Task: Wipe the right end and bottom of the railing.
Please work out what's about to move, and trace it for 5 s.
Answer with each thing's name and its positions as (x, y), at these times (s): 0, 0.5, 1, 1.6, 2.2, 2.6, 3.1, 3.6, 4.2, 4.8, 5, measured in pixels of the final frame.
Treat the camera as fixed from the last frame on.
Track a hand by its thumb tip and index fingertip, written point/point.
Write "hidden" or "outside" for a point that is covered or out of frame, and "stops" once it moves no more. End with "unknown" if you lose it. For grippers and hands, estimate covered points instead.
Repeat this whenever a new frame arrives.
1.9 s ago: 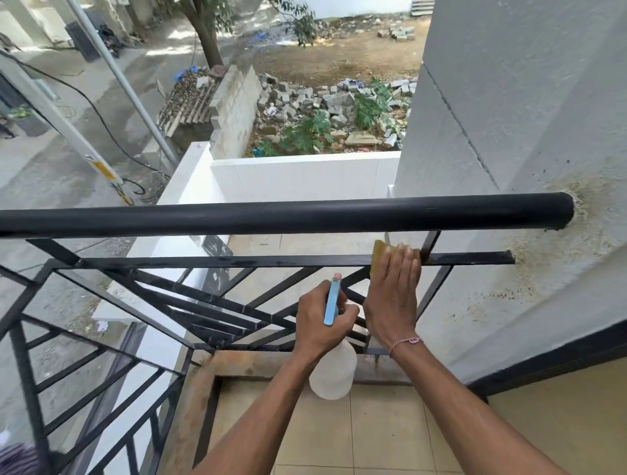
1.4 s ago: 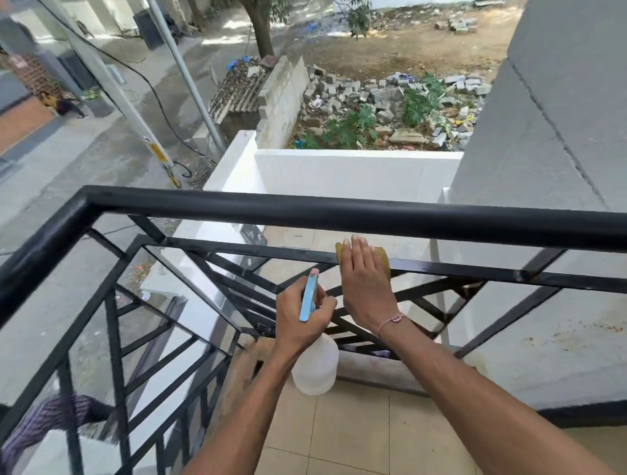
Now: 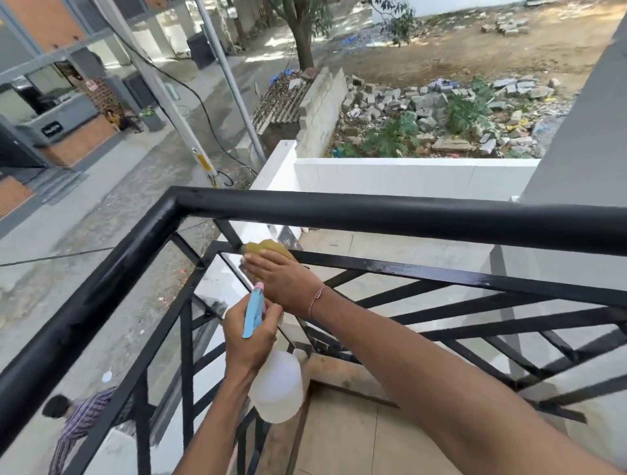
white spray bottle with blue trigger head: (275, 377) (374, 397) (472, 430) (523, 432) (510, 436) (492, 426) (493, 423) (477, 423) (448, 415) (453, 420) (448, 421)
yellow cleaning cloth: (266, 252) (406, 285) (527, 351) outside outside (574, 342) (556, 334) (571, 358) (492, 333) (534, 359) (496, 336)
left hand: (278, 301)/(275, 311) (383, 333)/(379, 343) (510, 373)/(502, 375) (556, 374)/(548, 379) (549, 379)/(540, 382) (528, 371)/(520, 374) (527, 372)/(519, 376) (504, 378)/(502, 382) (472, 370)/(465, 372) (476, 377)/(468, 380) (467, 378)/(461, 379)
right hand: (266, 285)/(250, 260) (407, 305)/(386, 285) (567, 370)/(564, 334) (609, 354)/(623, 328) (612, 375)/(622, 339) (540, 362)/(574, 335) (562, 366)/(563, 326) (555, 390)/(575, 362) (489, 353)/(492, 320) (522, 383)/(532, 350) (485, 359)/(489, 322)

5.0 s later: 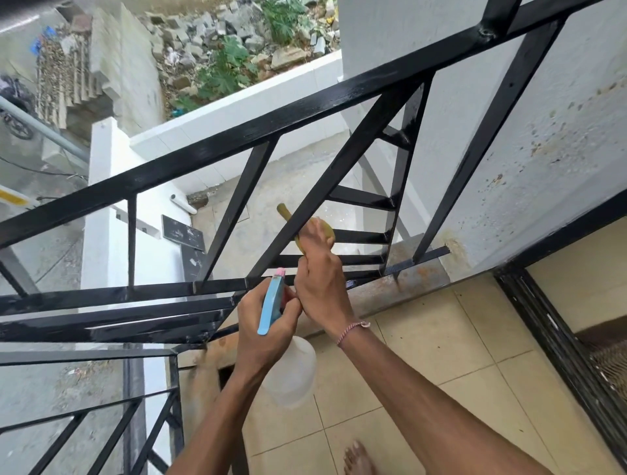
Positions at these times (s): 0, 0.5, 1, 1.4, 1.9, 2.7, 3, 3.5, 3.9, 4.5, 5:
white spray bottle with blue trigger head: (291, 365) (288, 367) (275, 364) (306, 357) (306, 366) (288, 383) (279, 385) (270, 372) (264, 378) (300, 358) (314, 363)
yellow cleaning cloth: (312, 229) (353, 258) (288, 256) (367, 252) (304, 256) (358, 280) (289, 273) (327, 274) (286, 274) (343, 266) (365, 284)
left hand: (295, 299)/(293, 303) (295, 304)/(295, 309) (272, 311)/(277, 313) (316, 310)/(320, 312) (309, 314)/(310, 320) (290, 329)/(294, 329) (277, 333)/(280, 332) (268, 322)/(271, 322) (264, 327)/(267, 327) (302, 317)/(302, 315) (311, 323)/(314, 322)
right hand: (314, 262)/(296, 218) (350, 281)/(357, 249) (299, 287)/(278, 249) (381, 277)/(370, 247) (316, 278)/(292, 244) (354, 301)/(356, 278) (286, 291)/(273, 264) (337, 297)/(324, 266) (285, 289)/(272, 269) (368, 292)/(351, 263) (348, 304)/(352, 282)

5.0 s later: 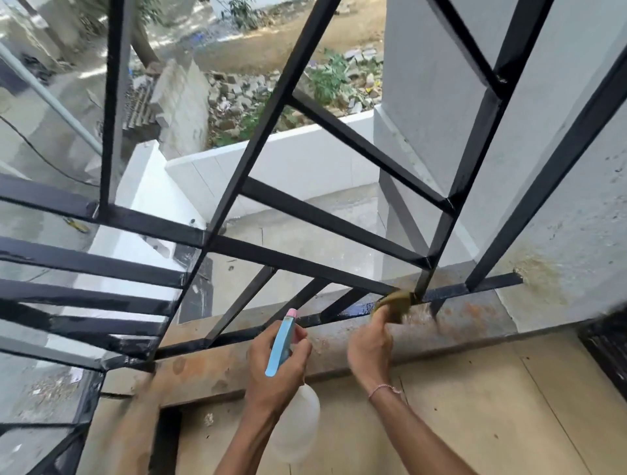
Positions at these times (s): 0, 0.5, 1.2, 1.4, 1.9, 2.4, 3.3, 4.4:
white spray bottle with blue trigger head: (297, 414) (299, 403) (351, 412) (380, 428) (626, 344) hidden hidden outside
yellow cleaning cloth: (393, 306) (336, 298) (415, 342) (469, 302) (553, 87) outside outside outside
left hand: (304, 341)/(308, 341) (309, 330)/(309, 330) (390, 331)/(383, 336) (416, 331)/(413, 337) (611, 106)/(613, 126) unknown
right hand: (364, 331)/(373, 300) (349, 339)/(329, 310) (429, 325)/(413, 332) (471, 287)/(464, 270) (549, 84)/(507, 37) outside outside/(591, 78) outside

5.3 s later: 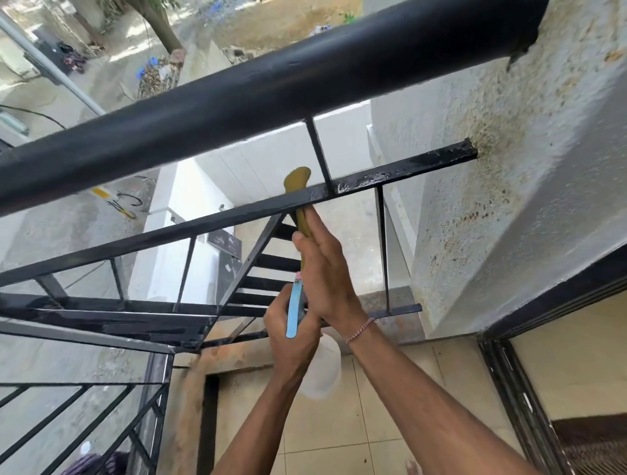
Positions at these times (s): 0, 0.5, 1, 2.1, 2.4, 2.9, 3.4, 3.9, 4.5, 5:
white spray bottle with blue trigger head: (320, 361) (312, 360) (345, 360) (366, 365) (371, 360) (371, 372) (368, 375) (367, 378) (376, 376) (383, 369)
yellow cleaning cloth: (299, 198) (333, 265) (314, 237) (336, 279) (347, 294) (356, 308) (370, 297) (368, 313) (378, 323) (415, 313)
left hand: (316, 299)/(315, 301) (306, 301)/(308, 308) (330, 311)/(331, 311) (342, 323)/(344, 322) (351, 321)/(349, 320) (355, 335)/(353, 333) (353, 335)/(353, 335) (353, 338)/(352, 339) (368, 334)/(368, 336) (375, 326)/(377, 331)
right hand: (299, 235)/(295, 198) (337, 283)/(325, 256) (325, 272)/(314, 231) (347, 308)/(334, 279) (355, 317)/(342, 293) (359, 331)/(351, 306) (370, 318)/(363, 301) (371, 329)/(367, 308) (383, 335)/(377, 327) (397, 323)/(395, 297)

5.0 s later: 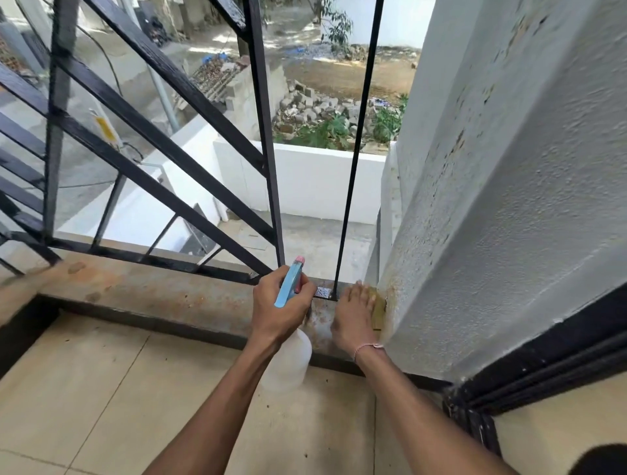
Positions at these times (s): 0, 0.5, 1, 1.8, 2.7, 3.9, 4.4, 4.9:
white spray bottle with blue trigger head: (289, 356) (298, 357) (288, 355) (281, 354) (279, 276) outside (287, 137) (301, 287)
yellow cleaning cloth: (375, 309) (361, 292) (337, 275) (333, 262) (345, 152) outside outside (339, 179)
left hand: (307, 281)/(306, 288) (321, 282)/(320, 286) (304, 277)/(303, 282) (294, 274)/(293, 279) (314, 180)/(315, 182) outside (328, 31)/(338, 41) (320, 206)/(326, 208)
right hand: (343, 313)/(356, 275) (348, 316)/(347, 276) (336, 258)/(323, 250) (329, 261)/(332, 259) (345, 159)/(347, 152) outside (362, 2)/outside (335, 188)/(349, 162)

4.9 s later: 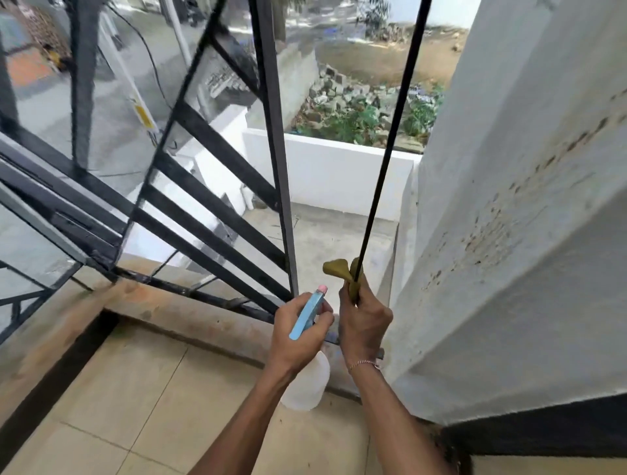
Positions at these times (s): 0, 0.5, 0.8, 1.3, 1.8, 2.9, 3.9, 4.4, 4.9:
white spray bottle with blue trigger head: (308, 377) (306, 392) (305, 389) (296, 395) (289, 395) (283, 399) (273, 398) (274, 398) (262, 411)
yellow cleaning cloth: (346, 275) (338, 310) (338, 317) (338, 329) (340, 361) (319, 348) (316, 338) (313, 342) (309, 347)
left hand: (328, 308)/(331, 310) (327, 337)/(326, 332) (324, 335)/(324, 333) (318, 338)/(318, 337) (310, 340)/(310, 341) (302, 343)/(303, 346) (296, 340)/(295, 343) (299, 336)/(297, 336) (285, 333)/(283, 330)
right hand: (342, 282)/(355, 262) (333, 317)/(341, 307) (333, 322)/(339, 316) (335, 333)/(338, 327) (343, 371)/(341, 359) (319, 351)/(312, 357) (312, 361)/(320, 354) (307, 364)/(310, 350) (308, 350)/(304, 348)

